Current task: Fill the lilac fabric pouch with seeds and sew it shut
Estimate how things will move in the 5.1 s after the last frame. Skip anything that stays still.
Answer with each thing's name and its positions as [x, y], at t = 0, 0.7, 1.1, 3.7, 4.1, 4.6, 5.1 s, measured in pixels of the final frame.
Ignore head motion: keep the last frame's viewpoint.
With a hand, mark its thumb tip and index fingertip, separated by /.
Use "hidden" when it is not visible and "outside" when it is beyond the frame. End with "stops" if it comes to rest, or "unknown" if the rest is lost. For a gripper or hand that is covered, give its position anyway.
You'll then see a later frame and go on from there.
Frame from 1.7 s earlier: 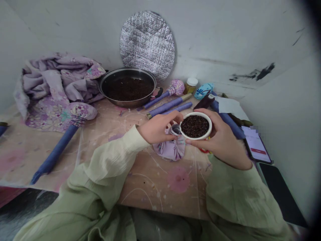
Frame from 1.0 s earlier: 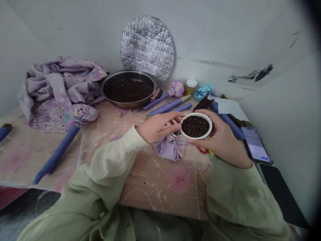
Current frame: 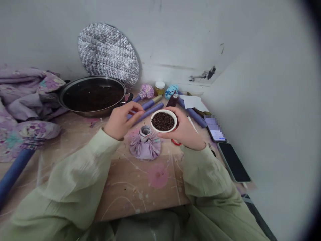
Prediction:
small white bowl of dark seeds: [164, 122] [168, 129] stops
left hand: [144, 114]/[143, 113] [125, 128]/[121, 130] [120, 131]/[118, 131] [64, 168]/[65, 170] [74, 165]/[75, 165] [95, 160]/[96, 160] [143, 139]/[146, 130]
right hand: [157, 135]/[163, 112] [163, 137]/[168, 122] [210, 134]/[222, 127] unknown

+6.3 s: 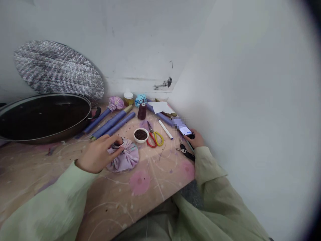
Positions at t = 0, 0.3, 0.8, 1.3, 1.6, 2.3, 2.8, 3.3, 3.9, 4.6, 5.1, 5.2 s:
small white bowl of dark seeds: [141, 136] [141, 136] [141, 136] [141, 136] [141, 136] [141, 136] [141, 136] [143, 134] [135, 126] [135, 133] [130, 134] [130, 134]
left hand: [123, 146]/[120, 145] [123, 146]/[121, 144] [123, 147]/[121, 144] [122, 147]/[121, 144] [121, 147]/[120, 143] [120, 150]/[118, 145] [123, 155]/[123, 138] [122, 155]/[123, 136] [121, 154]/[121, 150] unknown
right hand: [185, 136]/[189, 130] [185, 136]/[188, 131] [188, 134]/[187, 130] [192, 133]/[187, 134] [191, 133]/[187, 134] [153, 139]/[152, 135] [155, 136]/[157, 127] [138, 141]/[144, 128] [131, 138]/[132, 119] [131, 145]/[130, 125] [126, 147]/[124, 127] [126, 147]/[124, 127]

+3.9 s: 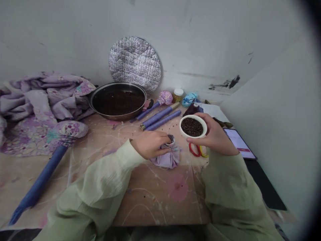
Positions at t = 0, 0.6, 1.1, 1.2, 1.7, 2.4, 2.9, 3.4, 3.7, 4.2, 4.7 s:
small white bowl of dark seeds: [193, 127] [193, 135] [187, 134] [187, 135] [187, 135] [186, 136] [187, 137] stops
right hand: [186, 139]/[191, 119] [187, 147]/[189, 125] [181, 148]/[182, 125] [181, 148]/[182, 125] [181, 148]/[181, 125] [180, 150]/[181, 126] [182, 151]/[182, 126] stops

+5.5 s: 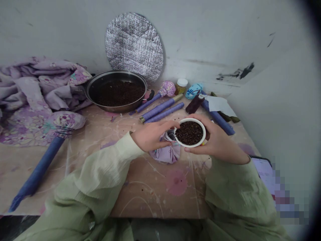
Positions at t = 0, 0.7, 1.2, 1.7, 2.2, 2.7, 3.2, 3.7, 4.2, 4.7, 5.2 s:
left hand: [173, 144]/[179, 129] [174, 144]/[179, 129] [174, 144]/[181, 128] [175, 143]/[182, 134] [173, 142]/[180, 138] [175, 143]/[180, 137] [173, 141]/[177, 141] [172, 143]/[177, 139] [172, 142]/[178, 142] [173, 143]/[176, 135] [173, 144]/[177, 131]

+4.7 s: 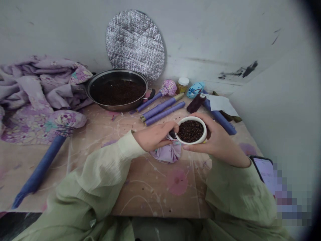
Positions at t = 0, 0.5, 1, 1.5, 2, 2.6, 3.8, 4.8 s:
left hand: [174, 143]/[177, 134] [174, 143]/[178, 130] [172, 140]/[181, 141] [173, 141]/[178, 140] [173, 141]/[179, 141] [173, 142]/[177, 137] [174, 142]/[183, 131] [174, 143]/[182, 130]

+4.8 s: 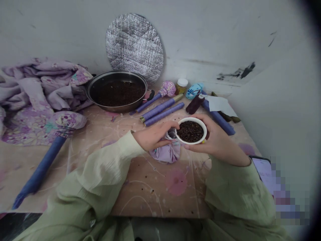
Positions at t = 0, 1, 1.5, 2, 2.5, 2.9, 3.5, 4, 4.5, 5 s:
small white bowl of dark seeds: [192, 131] [183, 127] [185, 137] stops
lilac fabric pouch: [167, 149] [165, 148] [165, 148] [165, 148] [165, 148] [165, 148] [165, 148] [165, 148] [166, 149] [165, 156]
left hand: [173, 143]/[180, 130] [151, 161]/[153, 158] [144, 189]/[143, 190] [143, 188]/[142, 188] [139, 178]/[142, 179] [147, 177]/[146, 178] [134, 171]/[133, 172] [147, 151]/[147, 150] [173, 134]/[174, 133] [132, 166]/[133, 164]
right hand: [183, 146]/[187, 120] [176, 133]/[183, 119] [194, 142]/[200, 128] [151, 192]/[150, 190] [154, 189]/[153, 190] [167, 204]/[165, 205] [173, 210]/[172, 217] [204, 171]/[203, 170] [179, 130]/[177, 131] [178, 134]/[176, 133]

